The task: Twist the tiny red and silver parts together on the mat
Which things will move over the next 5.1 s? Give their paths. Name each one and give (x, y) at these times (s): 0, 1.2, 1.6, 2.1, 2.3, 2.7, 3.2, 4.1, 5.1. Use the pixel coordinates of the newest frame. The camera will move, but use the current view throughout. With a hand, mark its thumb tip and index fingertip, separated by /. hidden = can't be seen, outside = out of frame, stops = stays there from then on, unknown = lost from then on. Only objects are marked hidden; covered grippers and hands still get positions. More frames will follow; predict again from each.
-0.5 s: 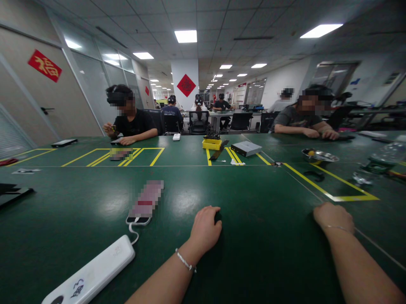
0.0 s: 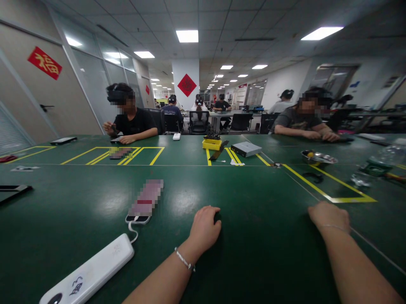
tiny red part: hidden hidden hidden (229, 209) (228, 209) (226, 207) (223, 204) (221, 205) (273, 188)
tiny silver part: hidden (213, 211) (214, 207) (218, 209) (220, 210) (221, 211) (220, 211) (219, 212) hidden
left hand: (219, 222)/(221, 210) (217, 214)/(216, 210) (216, 211)/(216, 205) (218, 212)/(221, 207) (219, 212)/(223, 211) (221, 215)/(223, 211) (220, 213)/(222, 208) (218, 215)/(219, 209) (217, 210)/(219, 205)
right hand: (311, 208)/(318, 213) (310, 209)/(307, 210) (279, 201)/(277, 201) (231, 210)/(229, 208) (230, 207)/(229, 208) (228, 212)/(226, 207) (226, 207)/(220, 205) (228, 210)/(222, 207) (269, 192)/(269, 193)

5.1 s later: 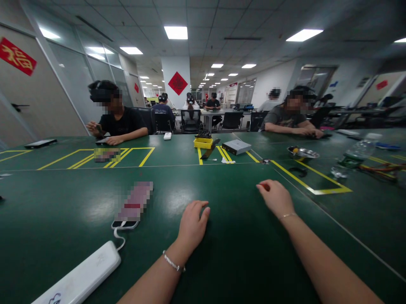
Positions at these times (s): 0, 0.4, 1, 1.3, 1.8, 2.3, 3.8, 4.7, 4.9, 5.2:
tiny red part: (262, 184) (280, 193) (316, 210) (316, 210) hidden hidden hidden (219, 208) (220, 210) (215, 208)
tiny silver part: hidden hidden (319, 211) (319, 211) hidden hidden (202, 205) (210, 208) (210, 206) (213, 210)
left hand: (208, 210)/(210, 204) (204, 211)/(206, 209) (209, 218)/(211, 207) (210, 220)/(211, 208) (209, 220)/(212, 210) (209, 220)/(212, 214) (204, 208)/(203, 198) (211, 211)/(211, 208) (210, 210)/(212, 208) (214, 214)/(214, 210)
right hand: (259, 189)/(259, 190) (308, 204)/(311, 205) (245, 196)/(240, 192) (225, 211)/(220, 201) (312, 203)/(319, 204) (315, 204)/(315, 203) (294, 200)/(291, 200) (219, 203)/(218, 208) (219, 203)/(220, 207) (216, 204)/(218, 209)

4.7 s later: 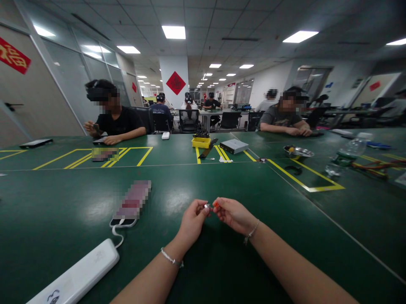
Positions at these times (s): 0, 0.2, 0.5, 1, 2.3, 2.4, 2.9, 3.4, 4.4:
tiny red part: (215, 204) (215, 206) (211, 204) (210, 204) hidden hidden hidden (305, 204) (305, 204)
tiny silver part: (207, 206) (207, 204) (210, 208) (209, 209) hidden hidden hidden (312, 208) hidden
left hand: (208, 208)/(208, 205) (207, 207)/(209, 205) (210, 212)/(211, 208) (209, 211)/(208, 208) (208, 205)/(210, 209) (205, 204)/(207, 206) (199, 203)/(200, 199) (202, 206)/(204, 200) (207, 208)/(207, 200)
right hand: (216, 200)/(215, 205) (216, 200)/(216, 204) (213, 201)/(215, 206) (218, 198)/(209, 202) (217, 198)/(214, 197) (231, 192)/(228, 192) (306, 202)/(303, 201) (262, 190)/(262, 185) (309, 202)/(313, 202)

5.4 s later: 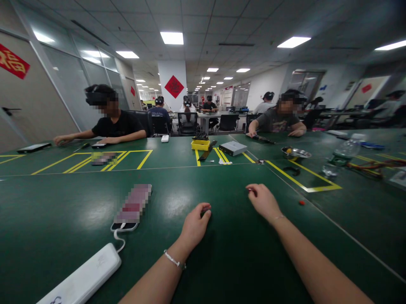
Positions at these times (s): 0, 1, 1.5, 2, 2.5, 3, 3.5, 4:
tiny red part: (302, 203) (248, 206) (214, 207) (216, 204) (216, 205) (211, 205) stops
left hand: (210, 212)/(211, 206) (200, 202)/(205, 202) (203, 204)/(205, 202) (208, 210)/(205, 202) (210, 212)/(209, 206) (208, 211)/(207, 206) stops
right hand: (253, 193)/(248, 190) (290, 199)/(288, 200) (216, 203)/(216, 205) (217, 208)/(215, 202) (217, 202)/(215, 204) (215, 203)/(207, 205) (213, 208)/(207, 204) (211, 207)/(208, 200)

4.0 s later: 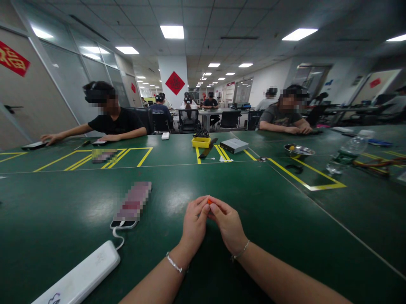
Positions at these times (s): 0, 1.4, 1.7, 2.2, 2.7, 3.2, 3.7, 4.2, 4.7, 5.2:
tiny red part: (209, 201) (308, 206) (308, 206) (308, 206) (308, 206) (308, 206) (277, 206) (245, 206) (212, 207) (213, 208)
tiny silver part: hidden (312, 207) (312, 207) (277, 206) (243, 204) (212, 203) (209, 203) (205, 203) (209, 206) (207, 203)
left hand: (207, 206)/(211, 199) (202, 205)/(204, 201) (201, 204)/(203, 200) (201, 204)/(204, 201) (202, 204)/(205, 203) (211, 207)/(212, 204) (201, 203)/(202, 201) (207, 205)/(205, 204) (207, 204)/(209, 206) (206, 204)/(208, 205)
right hand: (211, 205)/(208, 198) (228, 202)/(226, 189) (220, 214)/(216, 199) (310, 202)/(316, 199) (307, 202)/(310, 201) (217, 204)/(212, 202) (278, 192)/(277, 187) (256, 195)/(253, 194) (218, 209)/(215, 203) (215, 208)/(214, 205)

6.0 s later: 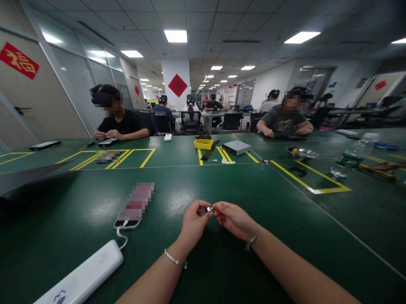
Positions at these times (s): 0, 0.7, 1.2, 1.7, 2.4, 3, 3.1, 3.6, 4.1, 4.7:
tiny red part: (214, 209) (212, 206) (210, 207) hidden hidden (309, 205) stops
tiny silver part: (209, 209) (209, 210) (209, 210) hidden hidden (313, 208) (313, 208) hidden hidden (215, 209)
right hand: (217, 205)/(215, 208) (218, 202)/(210, 204) (212, 209)/(209, 206) (291, 196)/(286, 196) (303, 201)/(304, 203) (212, 220)/(209, 208) (232, 204)/(231, 197) (305, 201)/(307, 199) (304, 200)/(306, 198) (220, 205)/(219, 206)

